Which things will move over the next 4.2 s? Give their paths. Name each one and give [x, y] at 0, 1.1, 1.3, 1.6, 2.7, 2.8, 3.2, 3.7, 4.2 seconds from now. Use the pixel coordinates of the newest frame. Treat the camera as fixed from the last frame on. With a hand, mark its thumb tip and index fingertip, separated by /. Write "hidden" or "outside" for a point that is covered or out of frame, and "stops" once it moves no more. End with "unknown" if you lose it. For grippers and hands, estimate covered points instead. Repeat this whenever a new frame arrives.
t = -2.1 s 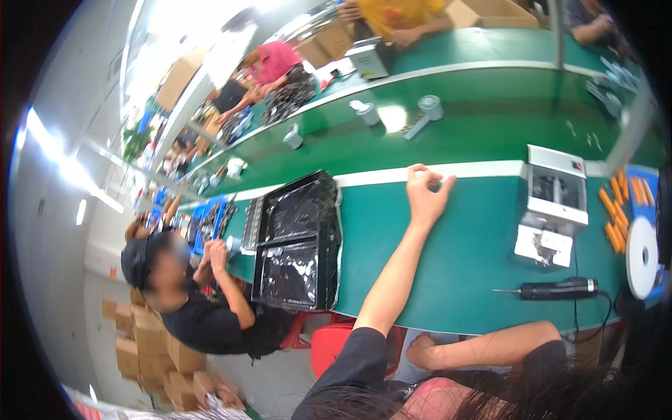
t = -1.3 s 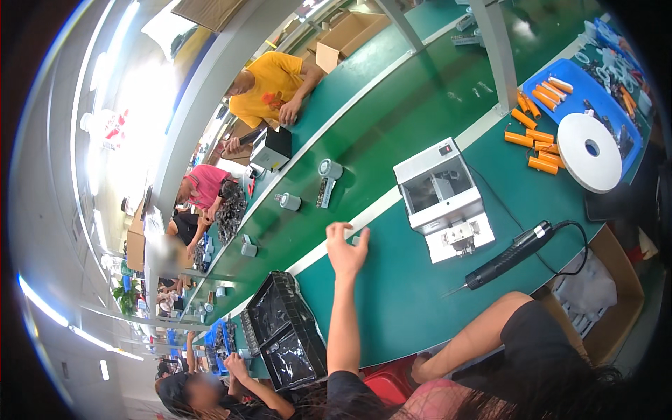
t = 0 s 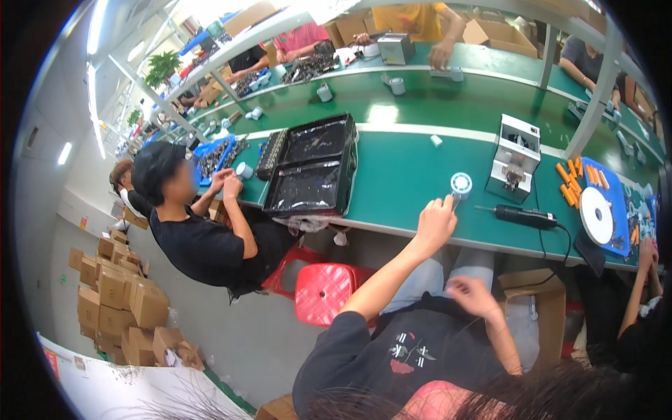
left hand: [453, 211]/[448, 206] [462, 239]/[463, 213] [464, 241]/[464, 215] [465, 243]/[464, 216] [462, 242]/[463, 216] [462, 241]/[463, 216] [462, 241]/[463, 215] [462, 242]/[466, 216] [457, 240]/[461, 219]
right hand: [449, 292]/[451, 283] [557, 223]/[546, 222] [552, 223]/[544, 220] [549, 224]/[543, 222] [547, 227]/[543, 221] stops

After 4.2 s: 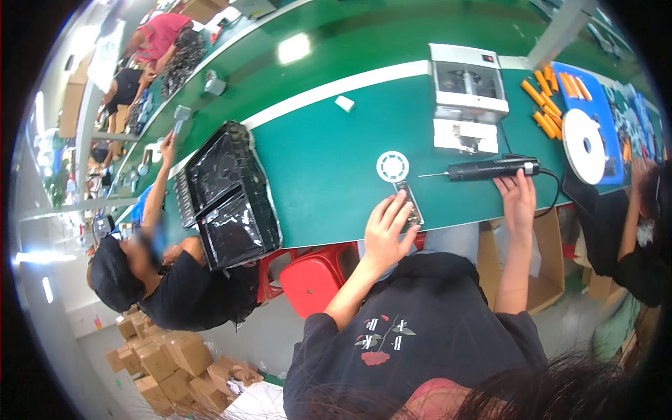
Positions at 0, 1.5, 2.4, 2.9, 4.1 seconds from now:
black corded electric screwdriver: [491, 169] [495, 169] [537, 182] [483, 123] [349, 177]
left hand: [415, 224]/[413, 201] [426, 220]/[424, 196] [428, 219]/[425, 196] [431, 221]/[425, 197] [434, 219]/[427, 196]
right hand: [522, 171]/[516, 164] [524, 171]/[517, 163] [598, 200]/[590, 139] [542, 108]/[530, 65] [430, 172]/[433, 101]

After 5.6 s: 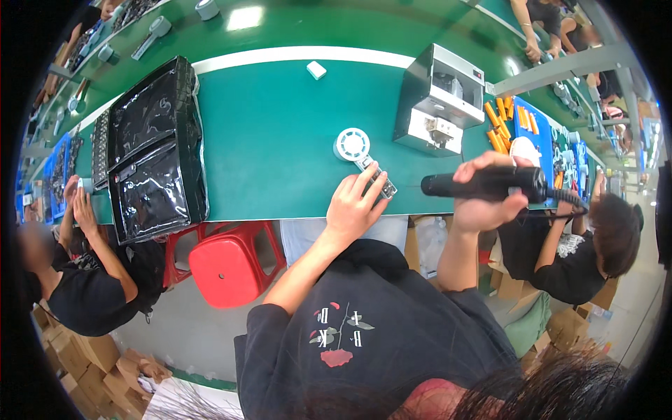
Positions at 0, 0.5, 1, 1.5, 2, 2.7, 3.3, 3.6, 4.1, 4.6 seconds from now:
black corded electric screwdriver: [485, 185] [464, 199] [456, 207] [467, 193] [505, 130] [471, 181] [474, 175] [508, 121] [449, 143] [409, 138]
right hand: [529, 200]/[516, 149] [510, 220]/[498, 166] [490, 236]/[490, 174] [519, 223]/[501, 161] [549, 130]/[523, 102] [515, 198]/[494, 150] [519, 197]/[498, 143] [558, 122]/[535, 95] [497, 157]/[471, 102] [441, 146]/[422, 95]

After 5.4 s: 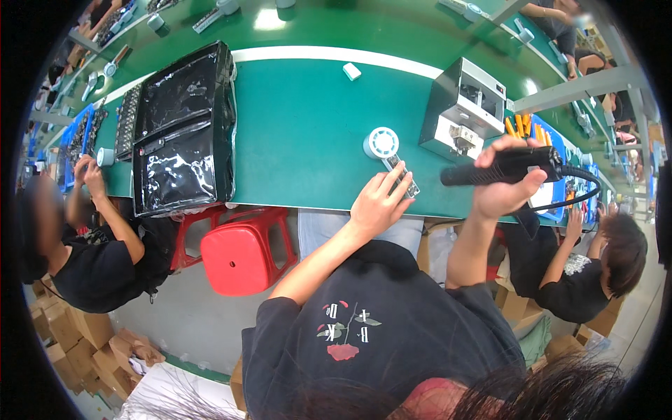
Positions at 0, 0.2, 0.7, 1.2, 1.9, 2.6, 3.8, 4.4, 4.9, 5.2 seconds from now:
light blue handheld fan with open handle: [390, 155] [392, 160] [387, 148] [415, 19] [444, 25] stops
light blue handheld fan with open handle: [220, 10] [220, 10] [220, 10] [220, 10] [220, 10] [230, 14] [369, 154] [381, 166] [373, 159] [373, 160]
black corded electric screwdriver: [501, 168] [484, 201] [469, 214] [474, 214] [471, 217] [473, 209] [473, 203] [475, 214] stops
left hand: [409, 201]/[410, 177] [414, 200]/[411, 173] [405, 177]/[394, 166] [383, 35]/[399, 31] [385, 48]/[390, 45] [228, 30]/[222, 18] [363, 160]/[350, 156] [382, 209]/[379, 179] stops
right hand: [542, 176]/[524, 137] [491, 179]/[488, 174] [474, 192]/[470, 192] [485, 195]/[475, 191] [482, 193]/[473, 191] [489, 187]/[478, 184] [491, 180]/[479, 179] [494, 191]/[483, 185] stops

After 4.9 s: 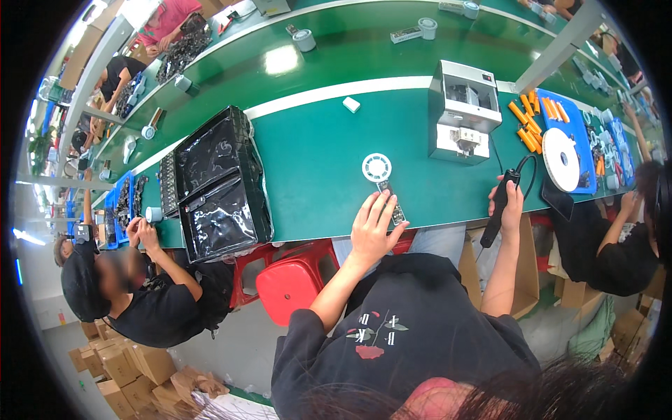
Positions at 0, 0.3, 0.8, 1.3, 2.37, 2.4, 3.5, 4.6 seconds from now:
black corded electric screwdriver: [500, 207] [500, 208] [502, 203] [529, 119] [412, 146] [411, 147] [410, 148] [512, 115]
left hand: [405, 221]/[395, 197] [406, 222]/[395, 198] [407, 220]/[394, 198] [413, 216]/[399, 197] [415, 219]/[404, 199] [415, 219]/[404, 198] [415, 219]/[404, 196] [421, 208]/[413, 186]
right hand: [510, 179]/[500, 177] [512, 181]/[502, 179] [521, 175]/[508, 171] [565, 114]/[547, 94] [421, 153]/[420, 113] [422, 153]/[421, 113] [412, 158]/[416, 113] [535, 99]/[528, 84]

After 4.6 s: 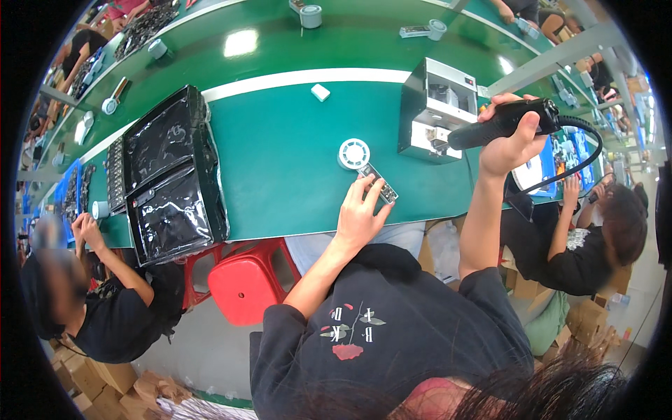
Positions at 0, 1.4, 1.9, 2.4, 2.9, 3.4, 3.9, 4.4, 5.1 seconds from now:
black corded electric screwdriver: [504, 124] [455, 198] [450, 199] [453, 194] [452, 198] [459, 186] [509, 125] [474, 175] [464, 171]
right hand: [531, 113]/[523, 97] [474, 214]/[477, 167] [467, 220]/[471, 169] [477, 214]/[478, 158] [473, 219]/[475, 164] [498, 204]/[487, 152] [542, 111]/[528, 100] [511, 176]/[496, 140] [500, 172]/[485, 140]

